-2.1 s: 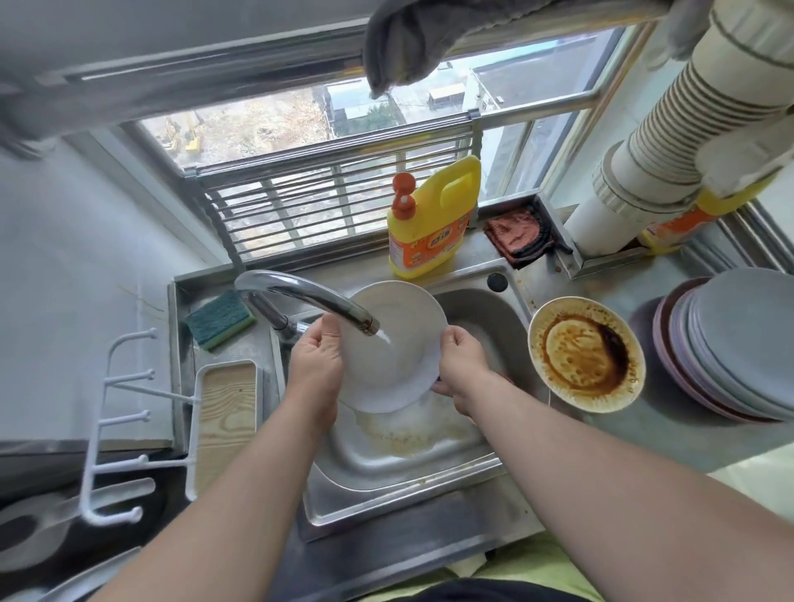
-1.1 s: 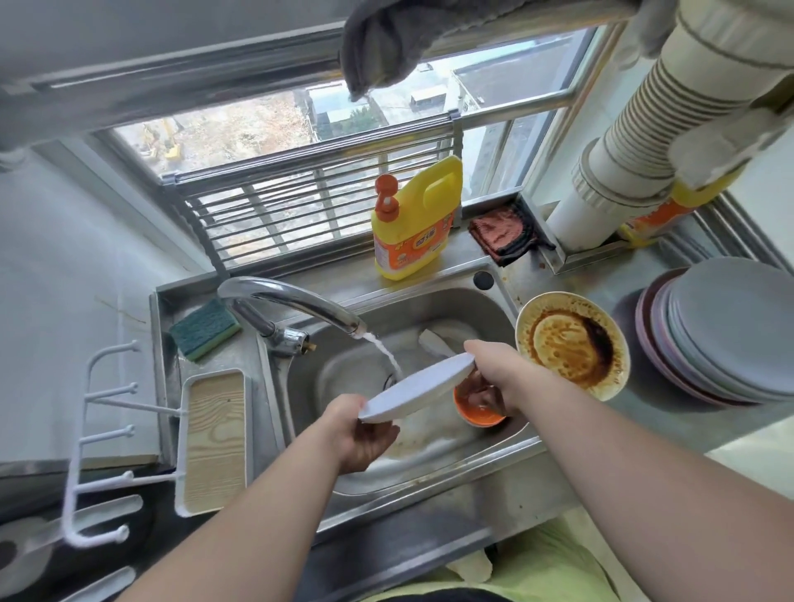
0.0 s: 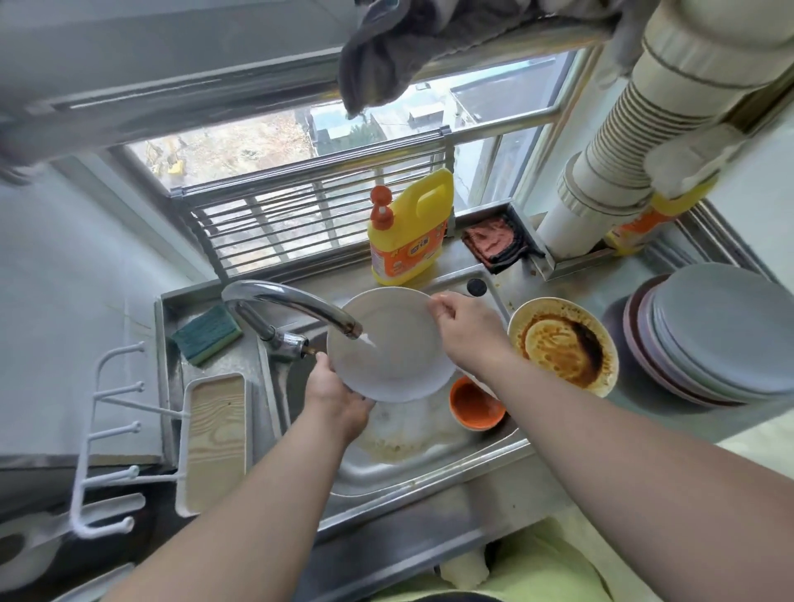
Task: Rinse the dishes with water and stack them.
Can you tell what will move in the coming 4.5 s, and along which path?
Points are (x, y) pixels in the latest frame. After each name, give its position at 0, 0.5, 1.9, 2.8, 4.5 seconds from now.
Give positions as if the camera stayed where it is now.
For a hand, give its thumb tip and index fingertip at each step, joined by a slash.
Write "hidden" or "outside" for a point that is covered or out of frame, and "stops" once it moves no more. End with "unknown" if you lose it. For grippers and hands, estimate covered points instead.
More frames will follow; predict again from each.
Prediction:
white plate: (392, 345) (443, 358) (419, 367) (369, 387) hidden
left hand: (318, 353)/(353, 347) (375, 325)/(397, 342) (358, 353)/(386, 361) (300, 385)/(349, 393) unknown
right hand: (434, 297)/(426, 303) (500, 307)/(487, 325) (489, 326)/(467, 351) (417, 362)/(405, 356) unknown

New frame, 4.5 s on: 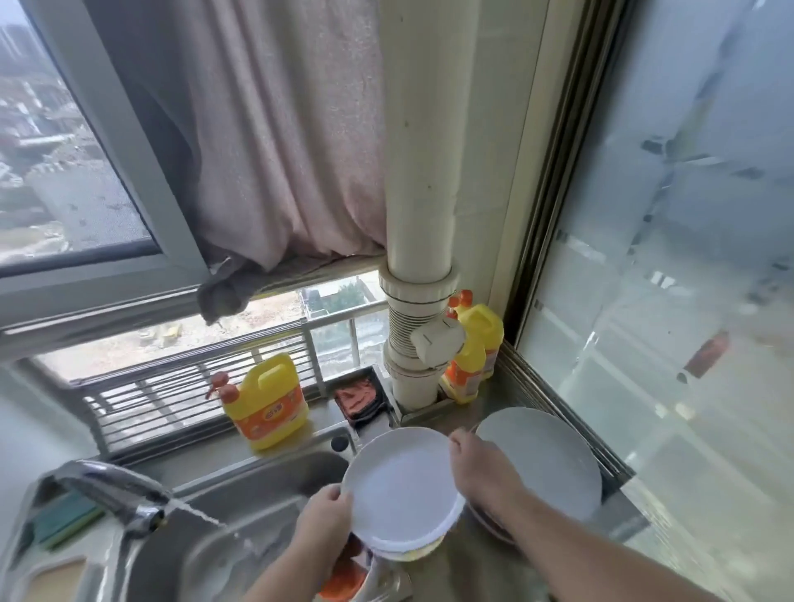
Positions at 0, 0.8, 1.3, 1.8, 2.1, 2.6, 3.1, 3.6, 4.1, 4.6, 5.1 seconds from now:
white plate with brown sauce stains: (411, 552) (411, 552) (404, 502) (302, 552) (219, 579) (192, 569) (239, 546) (270, 557) (230, 560) (205, 581) (220, 576)

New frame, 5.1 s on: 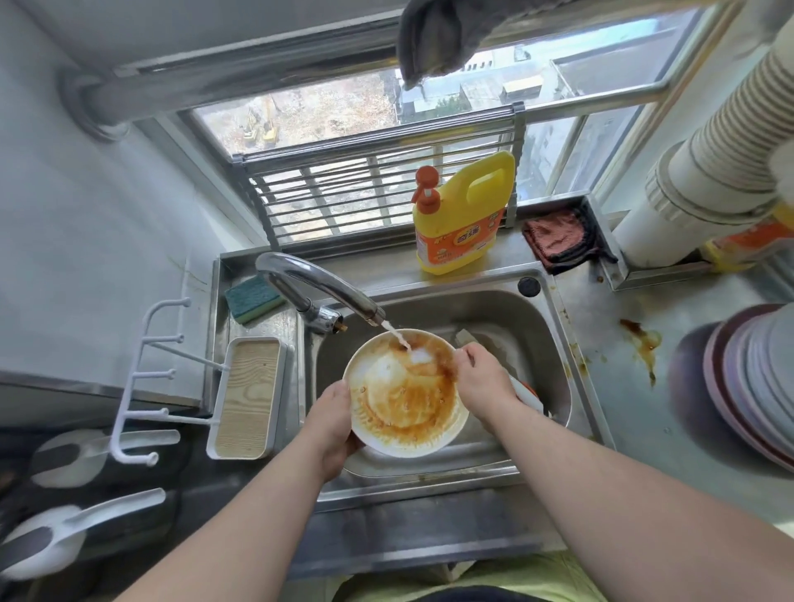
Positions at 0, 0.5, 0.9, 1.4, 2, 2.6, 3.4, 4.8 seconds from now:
white plate with brown sauce stains: (406, 392) (414, 380) (397, 382) (400, 398) (393, 380) (381, 381) (361, 367) (466, 335)
left hand: (355, 386)/(372, 391) (358, 389)/(372, 382) (339, 382)/(354, 375) (351, 375)/(373, 372) (353, 370)/(371, 343) (308, 372)/(356, 371) (304, 370)/(336, 360) (402, 334)/(419, 334)
right hand: (465, 350)/(459, 370) (475, 351)/(464, 377) (460, 371)/(442, 387) (456, 412)/(445, 420) (454, 377)/(438, 383) (438, 345)/(437, 371) (418, 323)/(426, 351) (535, 309)/(533, 315)

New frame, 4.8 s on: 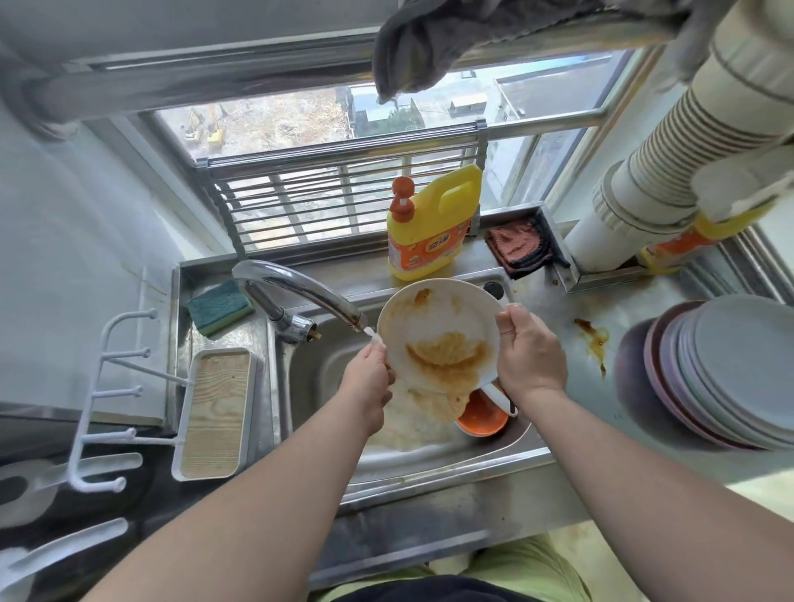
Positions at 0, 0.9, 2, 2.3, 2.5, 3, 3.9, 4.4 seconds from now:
white plate with brown sauce stains: (442, 338) (412, 356) (388, 335) (420, 324) (436, 328) (424, 364) (386, 392) (407, 397)
left hand: (379, 339)/(395, 339) (350, 354)/(355, 345) (330, 351)/(332, 346) (361, 340)/(363, 338) (375, 344)/(379, 342) (361, 365)/(364, 361) (335, 383)/(335, 382) (348, 390)/(352, 388)
right hand: (505, 311)/(502, 317) (474, 336)/(472, 363) (445, 306)/(450, 325) (478, 294)/(482, 311) (499, 300)/(502, 318) (485, 333)/(490, 361) (451, 360)/(445, 385) (472, 369)/(466, 395)

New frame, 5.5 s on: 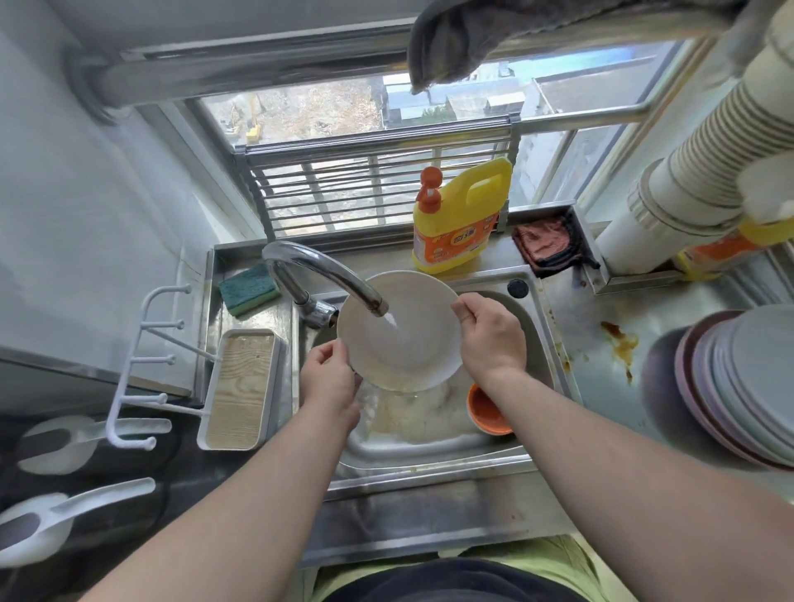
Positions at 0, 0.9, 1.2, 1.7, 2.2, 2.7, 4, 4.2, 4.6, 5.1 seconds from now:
white plate with brown sauce stains: (402, 331) (371, 353) (396, 379) (455, 374) (458, 362) (417, 364) (465, 347) (453, 353) (448, 382) (396, 370)
left hand: (348, 338)/(348, 344) (326, 312)/(318, 322) (349, 335)/(348, 341) (399, 363)/(403, 373) (405, 370)/(419, 363) (373, 329)/(379, 333) (418, 362)/(418, 355) (397, 377)/(402, 379) (395, 348)/(410, 360) (339, 346)/(351, 356)
right hand: (461, 300)/(455, 309) (425, 347)/(417, 370) (454, 390)/(445, 402) (521, 344)/(520, 363) (524, 325)/(525, 355) (479, 368)/(475, 387) (538, 333)/(517, 335) (498, 335)/(506, 347) (505, 356)/(493, 382) (459, 344)/(445, 359)

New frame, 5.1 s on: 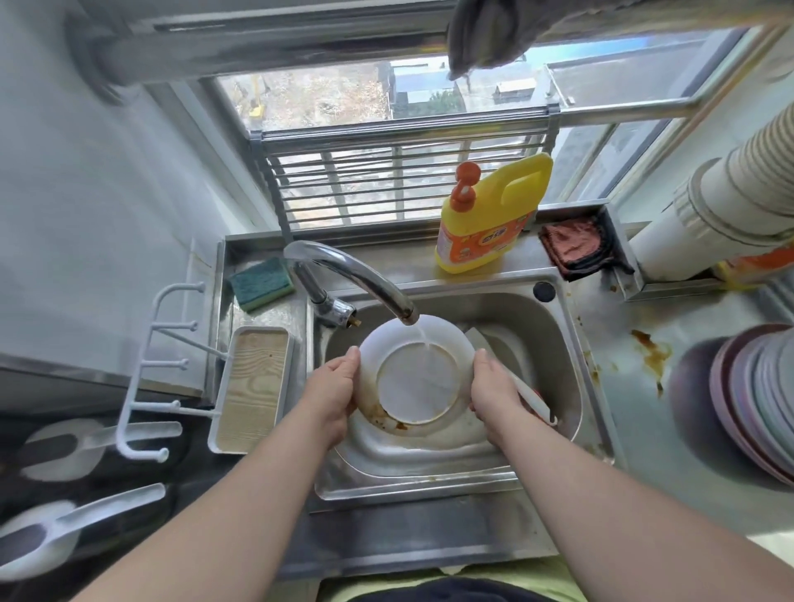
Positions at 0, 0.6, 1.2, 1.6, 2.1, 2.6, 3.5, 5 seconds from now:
white plate with brown sauce stains: (416, 375) (410, 376) (449, 384) (420, 381) (456, 368) (476, 373) (464, 349) (439, 365)
left hand: (357, 349)/(369, 359) (367, 411)/(381, 398) (386, 382)/(406, 386) (363, 385)/(376, 388) (394, 350)/(401, 357) (425, 330)/(431, 325) (414, 319)/(426, 324) (396, 387)/(401, 387)
right hand: (484, 350)/(466, 364) (456, 322)/(459, 358) (515, 334)/(500, 354) (477, 328)/(474, 366) (529, 321)/(513, 342) (552, 358)/(526, 382) (513, 376)/(511, 370) (500, 320)/(481, 340)

